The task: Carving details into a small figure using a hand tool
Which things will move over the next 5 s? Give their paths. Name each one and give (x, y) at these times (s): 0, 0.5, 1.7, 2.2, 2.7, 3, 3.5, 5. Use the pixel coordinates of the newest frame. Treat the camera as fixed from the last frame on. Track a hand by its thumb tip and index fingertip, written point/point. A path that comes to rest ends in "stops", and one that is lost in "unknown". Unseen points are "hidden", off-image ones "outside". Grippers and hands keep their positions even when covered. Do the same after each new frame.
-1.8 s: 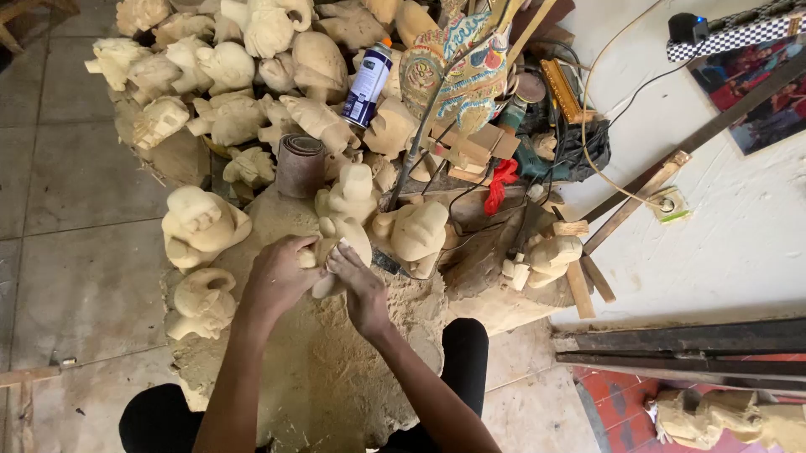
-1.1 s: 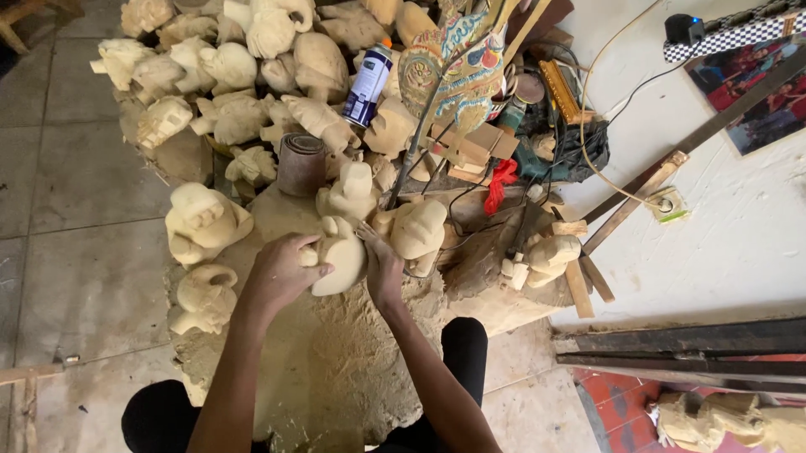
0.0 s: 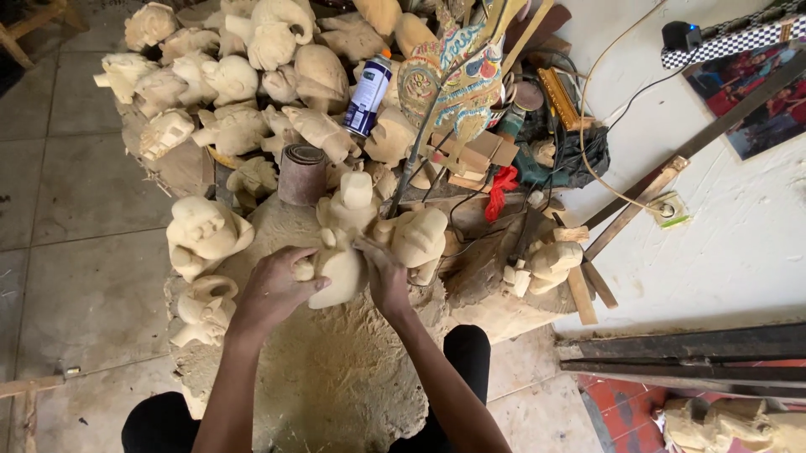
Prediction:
small folded sandpaper piece: (359, 243) (362, 243) (347, 252) (349, 254) (362, 251) (362, 248) (344, 247) (373, 256)
left hand: (331, 285)/(320, 248) (327, 280)/(315, 247) (317, 261)/(317, 239) (324, 260)/(324, 245) (327, 256)/(326, 242) (323, 259)/(322, 244) (320, 264)/(319, 233) (322, 293)/(313, 242)
right hand: (364, 254)/(353, 246) (364, 256)/(355, 246) (352, 268)/(340, 257) (351, 274)/(342, 261) (367, 267)/(358, 255) (366, 262)/(357, 251) (348, 260)/(338, 254) (378, 271)/(372, 257)

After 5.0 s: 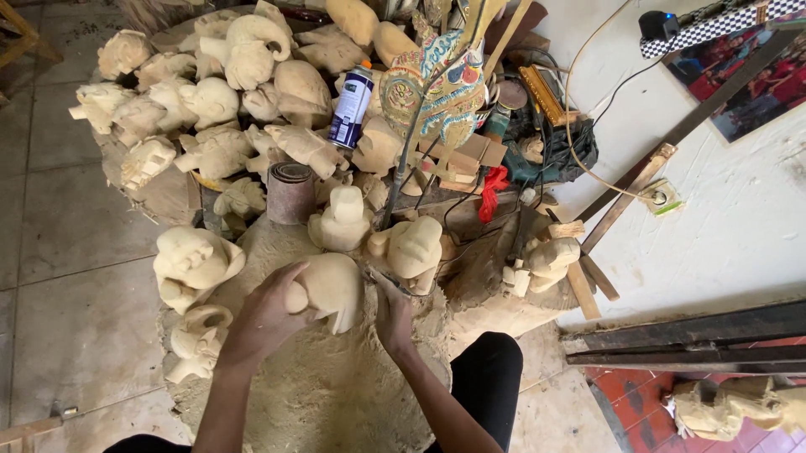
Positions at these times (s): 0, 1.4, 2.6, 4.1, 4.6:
small folded sandpaper piece: (370, 272) (347, 262) (346, 255) (356, 254) (347, 262)
left hand: (320, 315)/(307, 264) (332, 331)/(324, 244) (342, 305)/(304, 250) (355, 313)/(332, 248) (351, 312)/(326, 246)
right hand: (377, 287)/(369, 273) (354, 278)/(339, 269) (339, 270)/(325, 261) (360, 273)/(346, 264) (353, 278)/(337, 272)

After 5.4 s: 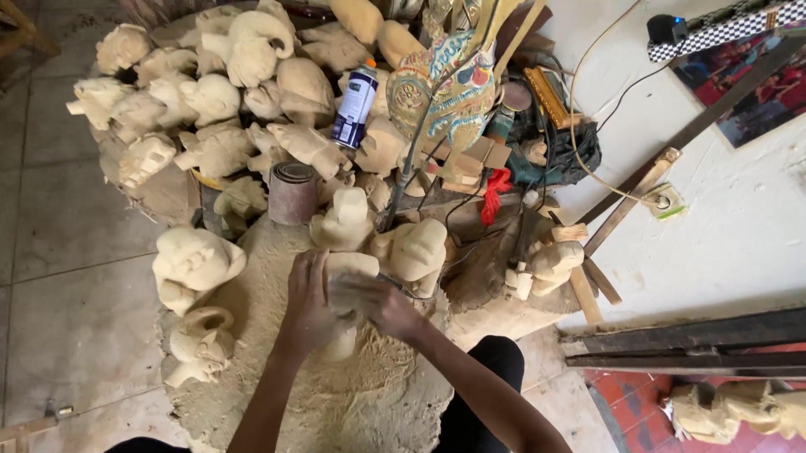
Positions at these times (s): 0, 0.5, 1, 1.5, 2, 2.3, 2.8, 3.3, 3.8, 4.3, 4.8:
pale carved wooden puppet head: (345, 282) (340, 299) (334, 293) (331, 292) (334, 293) (332, 293) (326, 298) (328, 298) (323, 283) (323, 299) (325, 279)
small folded sandpaper piece: (340, 288) (351, 264) (363, 254) (355, 259) (343, 264) (356, 254) (361, 254) (361, 257) (362, 268) (359, 280) (367, 274)
left hand: (354, 318)/(328, 248) (361, 314)/(335, 254) (346, 314)/(320, 246) (346, 309)/(318, 249) (346, 312)/(321, 249) (352, 315)/(321, 247) (319, 347)/(292, 257) (316, 342)/(307, 251) (310, 308)/(313, 246) (353, 338)/(314, 283) (328, 330)/(311, 244)
right hand: (347, 304)/(337, 299) (357, 281)/(346, 271) (363, 271)/(352, 263) (352, 275)/(337, 264) (346, 283)/(330, 281) (358, 270)/(346, 262) (363, 270)/(352, 260) (363, 270)/(355, 258) (367, 276)/(360, 263) (362, 288)/(355, 274) (372, 288)/(361, 277)

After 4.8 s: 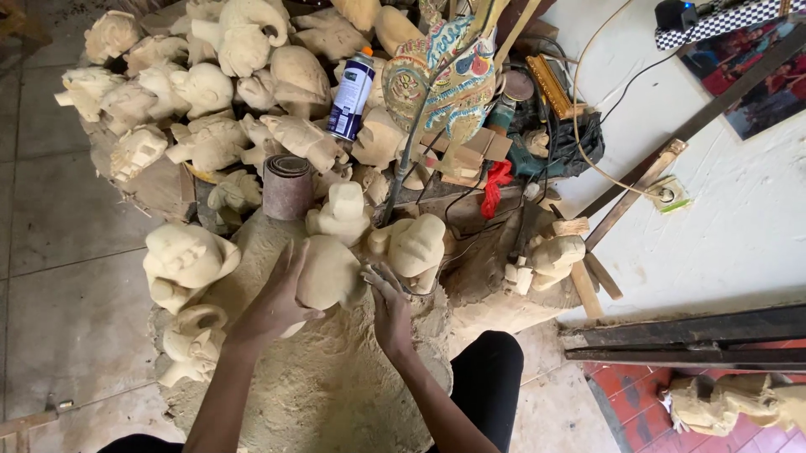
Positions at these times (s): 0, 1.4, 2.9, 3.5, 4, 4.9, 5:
pale carved wooden puppet head: (325, 276) (322, 276) (320, 277) (319, 289) (325, 279) (326, 278) (337, 261)
small folded sandpaper piece: (368, 271) (352, 250) (344, 246) (339, 244) (351, 242) (336, 262) (322, 279)
left hand: (328, 327)/(310, 240) (334, 322)/(291, 244) (326, 320)/(292, 265) (324, 338)/(289, 275) (297, 321)/(301, 262) (296, 315)/(309, 262) (288, 308)/(298, 269)
right hand: (372, 285)/(362, 273) (345, 272)/(338, 260) (342, 268)/(333, 258) (333, 270)/(329, 251) (352, 263)/(340, 253) (334, 283)/(321, 273) (326, 300)/(308, 297)

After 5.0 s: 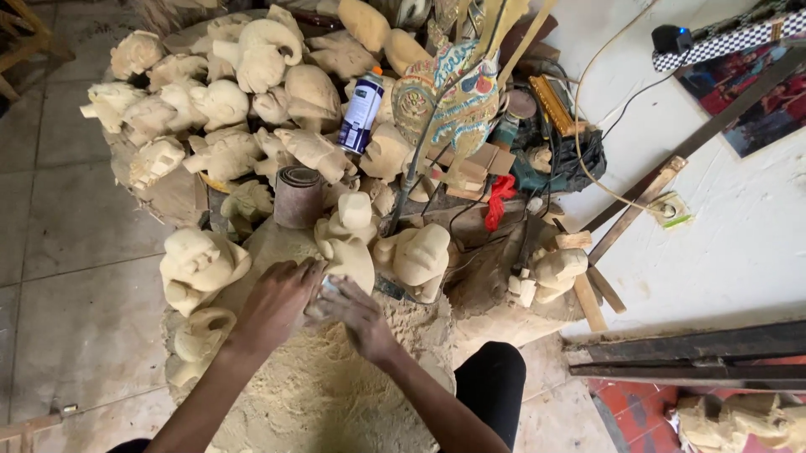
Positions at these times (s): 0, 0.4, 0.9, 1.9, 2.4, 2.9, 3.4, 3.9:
pale carved wooden puppet head: (345, 269) (331, 287) (335, 286) (333, 287) (334, 285) (334, 289) (334, 284) (338, 279)
small folded sandpaper piece: (330, 286) (354, 252) (363, 253) (361, 253) (362, 248) (354, 255) (359, 247) (340, 282)
left hand: (296, 314)/(308, 277) (310, 325)/(318, 267) (310, 325)/(322, 270) (304, 330)/(313, 270) (302, 309)/(311, 273) (311, 325)/(321, 274) (308, 322)/(317, 268) (305, 307)/(318, 272)
right hand: (333, 307)/(316, 303) (359, 272)/(350, 261) (366, 276)/(357, 262) (366, 272)/(354, 261) (366, 264)/(352, 257) (359, 269)/(347, 260) (359, 270)/(349, 259) (344, 306)/(325, 298)

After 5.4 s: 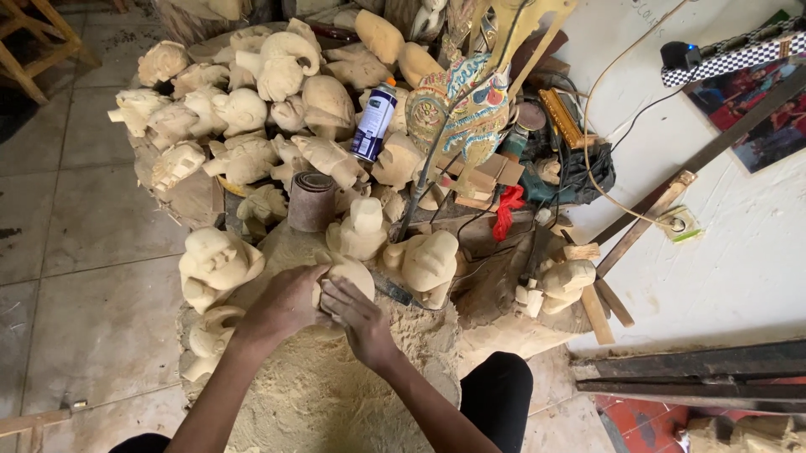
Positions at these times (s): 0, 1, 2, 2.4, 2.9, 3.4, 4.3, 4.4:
pale carved wooden puppet head: (345, 282) (336, 294) (346, 288) (345, 299) (336, 291) stops
small folded sandpaper piece: (326, 284) (361, 284) (347, 270) (369, 272) (374, 313) stops
left hand: (343, 323)/(343, 272) (338, 324)/(333, 268) (338, 311)/(339, 269) (343, 322)/(339, 268) (335, 303)/(320, 262) (330, 309)/(310, 270) (333, 304)/(317, 267) (336, 303)/(322, 266)
right hand: (330, 318)/(322, 301) (356, 293)/(351, 285) (355, 293)/(344, 278) (369, 293)/(359, 278) (396, 302)/(392, 284) (386, 310)/(385, 289) (399, 312)/(399, 274) (397, 314)/(394, 274)

